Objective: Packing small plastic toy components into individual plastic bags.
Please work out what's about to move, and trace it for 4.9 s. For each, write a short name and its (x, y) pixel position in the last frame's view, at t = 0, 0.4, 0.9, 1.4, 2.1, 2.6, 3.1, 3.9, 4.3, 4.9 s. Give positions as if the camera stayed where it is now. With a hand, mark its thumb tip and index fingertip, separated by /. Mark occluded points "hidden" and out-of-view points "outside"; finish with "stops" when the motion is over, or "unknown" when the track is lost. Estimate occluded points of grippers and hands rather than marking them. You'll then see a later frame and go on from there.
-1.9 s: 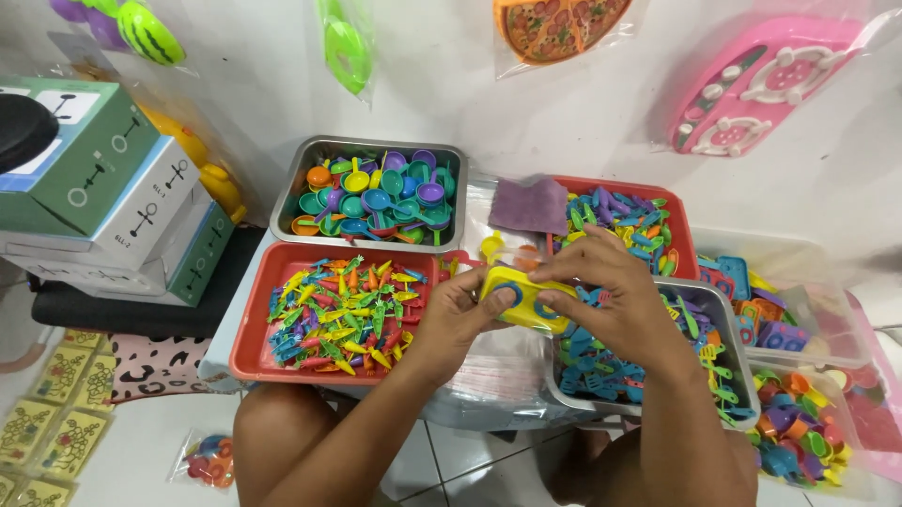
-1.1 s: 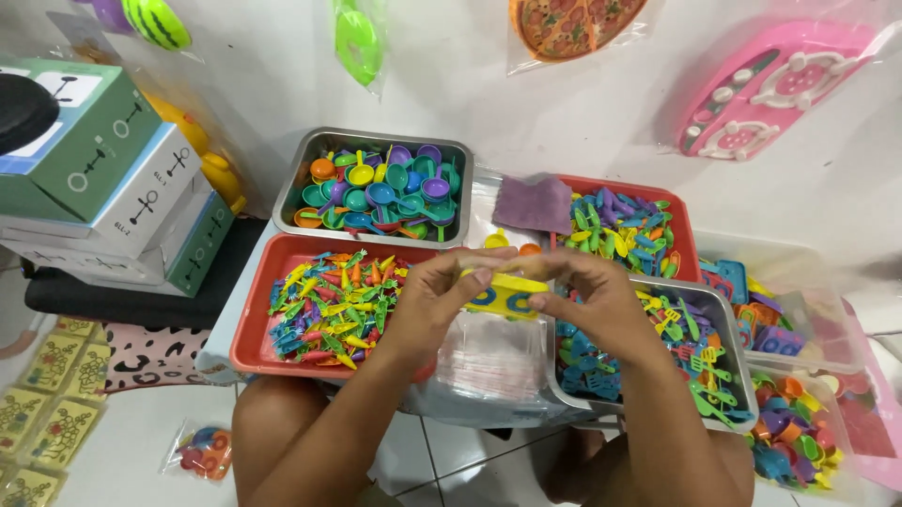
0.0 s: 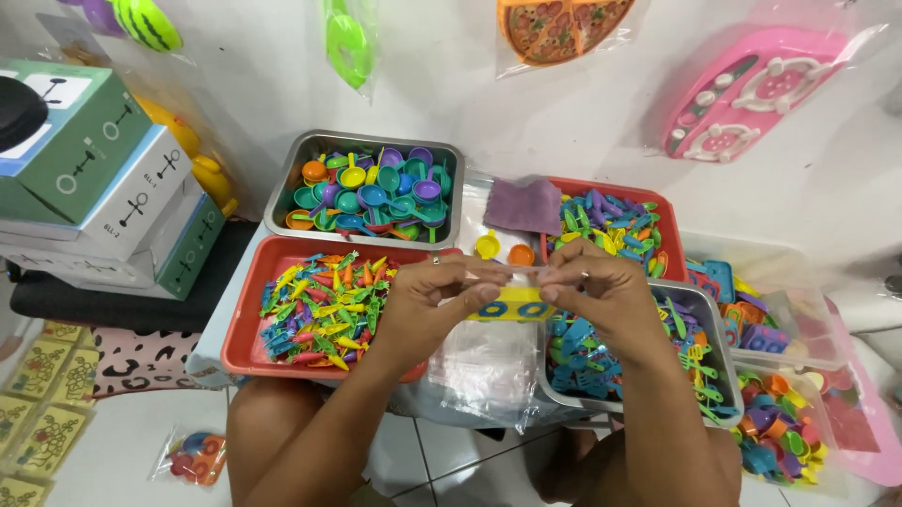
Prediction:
clear plastic bag: (516, 286) (520, 279) (524, 260) (527, 256) (515, 251) (518, 252) (519, 250) (437, 237) (448, 238) (434, 234)
yellow toy stove with blue burners: (512, 306) (517, 301) (521, 300) (521, 305) (502, 313) (493, 310) (500, 317) (458, 309) (453, 305) (438, 309)
left hand: (499, 292)/(505, 280) (499, 291)/(502, 281) (511, 311)/(511, 256) (505, 290)/(509, 278) (495, 278)/(495, 248) (496, 274)/(493, 247) (487, 291)/(466, 210) (428, 226)/(433, 222) (442, 241)/(446, 234) (432, 238)/(442, 231)
right hand: (540, 294)/(541, 279) (544, 286)/(543, 281) (548, 283)/(550, 273) (548, 279)/(547, 271) (529, 290)/(529, 284) (526, 294)/(525, 281) (528, 287)/(526, 272) (518, 250)/(519, 235) (492, 236)/(504, 226) (473, 282)/(481, 266)

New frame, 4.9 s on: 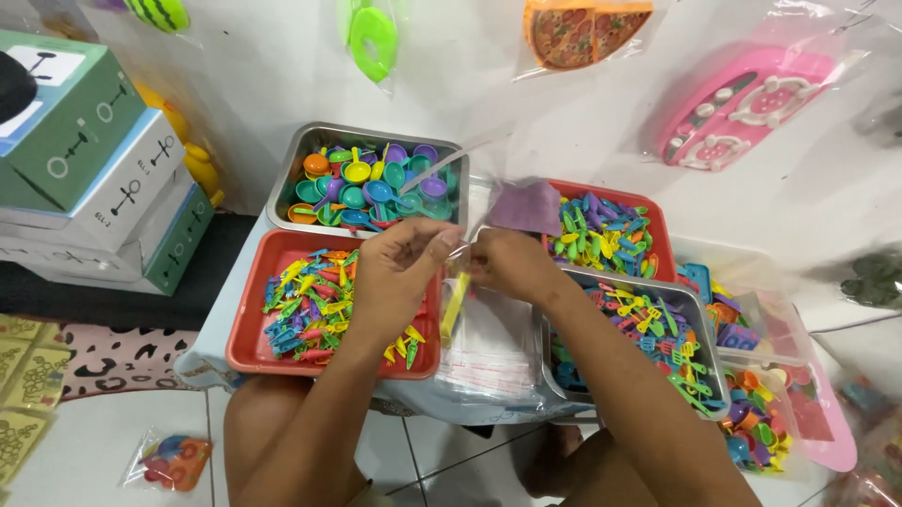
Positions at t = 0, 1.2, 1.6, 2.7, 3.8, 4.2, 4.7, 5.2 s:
clear plastic bag: (451, 232) (448, 231) (498, 247) (521, 256) (537, 262) (537, 261) (553, 248) (549, 270)
yellow toy stove with blue burners: (454, 307) (451, 303) (474, 304) (501, 330) (521, 338) (508, 330) (531, 297) (523, 323)
red toy utensil set: hidden (530, 258) (540, 276) (626, 248) (649, 250) (679, 210) (714, 188) (725, 192)
left hand: (449, 236)/(458, 230) (443, 226)/(455, 220) (494, 252)/(502, 250) (528, 293)/(534, 282) (547, 293)/(551, 283) (562, 260)/(570, 249) (573, 242)/(581, 232) (561, 260)/(566, 246)
right hand: (471, 281)/(478, 266) (527, 277)/(525, 270) (559, 288)/(544, 281) (657, 253)/(652, 248) (674, 250)/(656, 250) (705, 206)/(691, 207) (726, 181)/(724, 173) (731, 176)/(736, 161)

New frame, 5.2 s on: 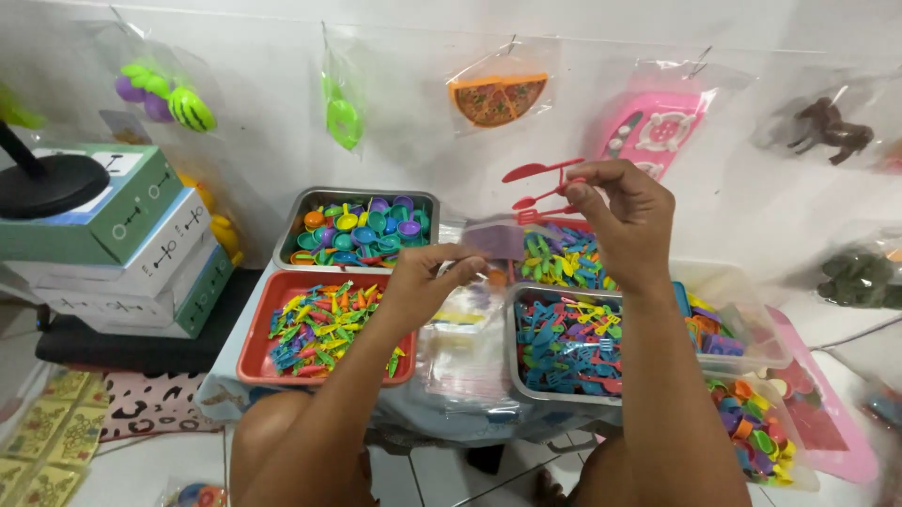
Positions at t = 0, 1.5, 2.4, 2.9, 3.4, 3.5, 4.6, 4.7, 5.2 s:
red toy utensil set: (544, 192) (519, 228) (495, 249) (479, 261) (478, 248) (474, 249) stops
left hand: (479, 266)/(484, 256) (473, 273)/(481, 260) (477, 279)/(484, 265) (468, 259)/(474, 252) (472, 274)/(474, 257) (466, 267)/(472, 257) (472, 275)/(470, 266) (473, 277)/(469, 267) (480, 283)/(480, 260)
right hand: (567, 185)/(569, 175) (536, 220)/(541, 212) (511, 244)/(512, 227) (491, 248)/(548, 168) (490, 242)/(492, 224) (498, 234)/(496, 210) (491, 245)/(492, 222) (485, 252)/(486, 231) (486, 247)/(486, 232)

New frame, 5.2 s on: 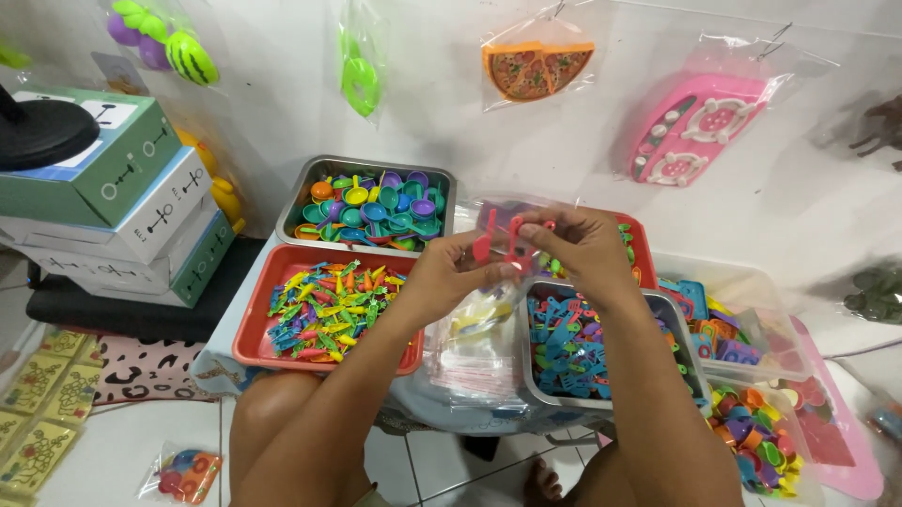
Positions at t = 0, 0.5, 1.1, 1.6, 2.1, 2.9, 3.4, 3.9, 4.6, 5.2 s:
clear plastic bag: (500, 262) (503, 251) (521, 234) (530, 213) (531, 198) (537, 191) (527, 218) (525, 222) (519, 228) (508, 223)
yellow toy stove with blue burners: (481, 321) (483, 320) (492, 311) (502, 300) (499, 290) (500, 288) (499, 270) (501, 272) (502, 267) (495, 256)
left hand: (514, 275)/(514, 248) (504, 291)/(505, 278) (509, 304)/(516, 285) (503, 316)/(516, 283) (501, 324)/(507, 284) (500, 314)/(510, 277) (500, 301)/(500, 265) (503, 300)/(505, 262) (501, 296)/(501, 266) (494, 284)/(493, 256)
right hand: (522, 234)/(523, 217) (541, 221)/(541, 201) (531, 222)/(536, 204) (532, 227)/(534, 209) (519, 242)/(522, 225) (545, 215)/(540, 213) (531, 231)/(531, 216) (539, 221)/(541, 197) (520, 236)/(517, 232) (535, 226)/(533, 213)

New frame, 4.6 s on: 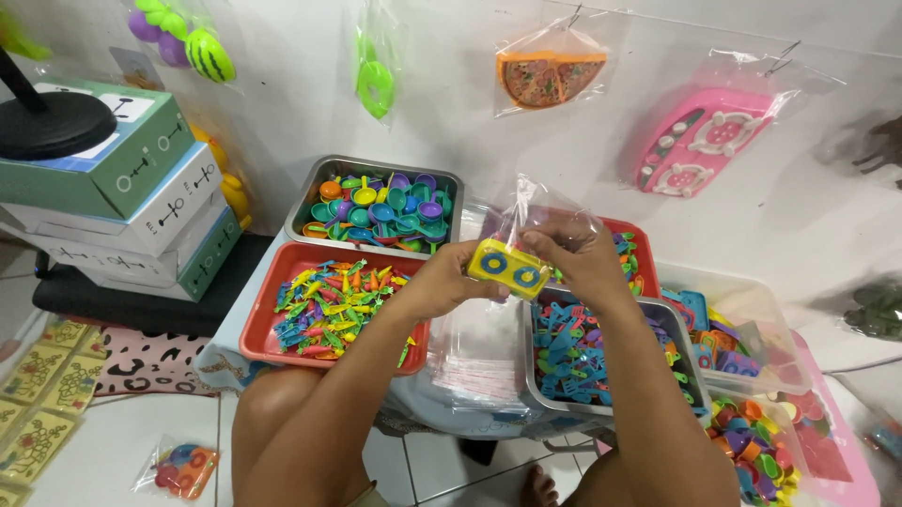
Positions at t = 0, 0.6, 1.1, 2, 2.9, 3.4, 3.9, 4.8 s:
clear plastic bag: (527, 231) (516, 226) (498, 259) (481, 242) (491, 262) (484, 272) (482, 260) (487, 253)
yellow toy stove with blue burners: (509, 269) (502, 258) (490, 298) (456, 295) (473, 308) (471, 314) (467, 313) (475, 309)
red toy utensil set: (513, 240) (513, 235) (505, 279) hidden hidden hidden hidden hidden
yellow toy pot: hidden hidden (485, 262) (492, 264) (560, 205) (525, 216) (509, 226) (472, 244)
left hand: (506, 298)/(507, 267) (500, 285)/(500, 258) (493, 241)/(492, 206) (482, 228)/(487, 221) (510, 253)/(515, 240) (500, 246)/(506, 231) (505, 255)/(503, 223) (493, 246)/(482, 194)
right hand: (528, 238)/(525, 235) (542, 229)/(541, 217) (507, 263)/(498, 243) (498, 252)/(494, 249) (571, 195)/(590, 197) (541, 202)/(551, 210) (521, 215)/(531, 217) (523, 229)/(524, 221)

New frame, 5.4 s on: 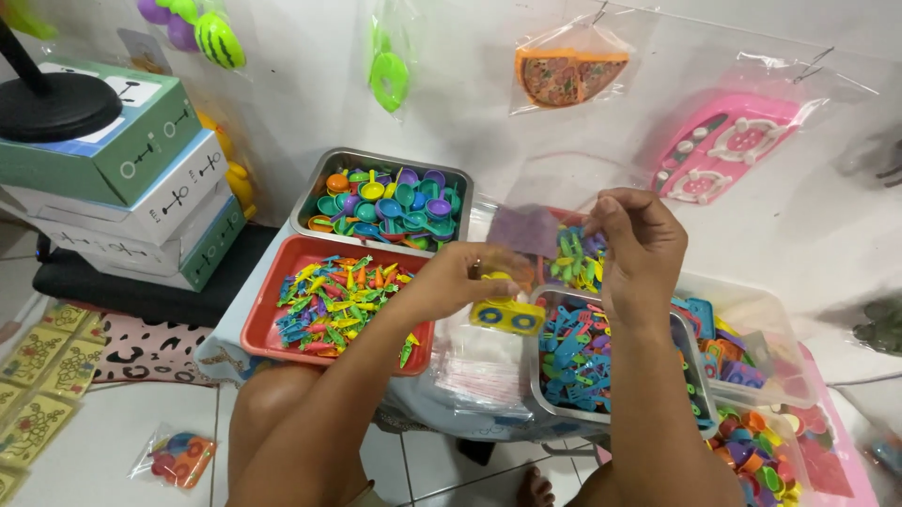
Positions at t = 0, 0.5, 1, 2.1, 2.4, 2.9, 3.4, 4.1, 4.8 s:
clear plastic bag: (536, 237) (480, 162) (493, 162) (527, 241) (539, 251) (538, 254) (520, 182) (437, 146) (481, 154)
yellow toy stove with blue burners: (506, 317) (441, 244) (448, 252) (484, 295) (492, 299) (498, 306) (489, 276) (425, 227) (456, 252)
yellow toy pot: (496, 283) (424, 210) (434, 216) (483, 267) (488, 276) (495, 281) (473, 239) (395, 190) (438, 212)
orange toy frying pan: (524, 277) (521, 270) (498, 270) (680, 196) (675, 205) (601, 244) (516, 251) (434, 190) (472, 221)
small yellow toy vegetable: hidden (450, 274) (450, 274) hidden hidden hidden hidden hidden (560, 226)
left hand: (517, 293)/(523, 270) (454, 216)/(454, 184) (460, 223)/(466, 195) (501, 283)/(508, 244) (506, 294)/(516, 251) (512, 299)/(522, 257) (501, 249)/(497, 203) (425, 183)/(410, 146) (466, 217)/(455, 173)
right hand: (607, 200)/(604, 196) (523, 282)/(535, 273) (507, 284)/(507, 269) (744, 207)/(762, 204) (733, 216)/(753, 210) (623, 229)/(627, 210) (565, 227)/(569, 181) (447, 288)/(459, 268) (577, 229)/(574, 212)

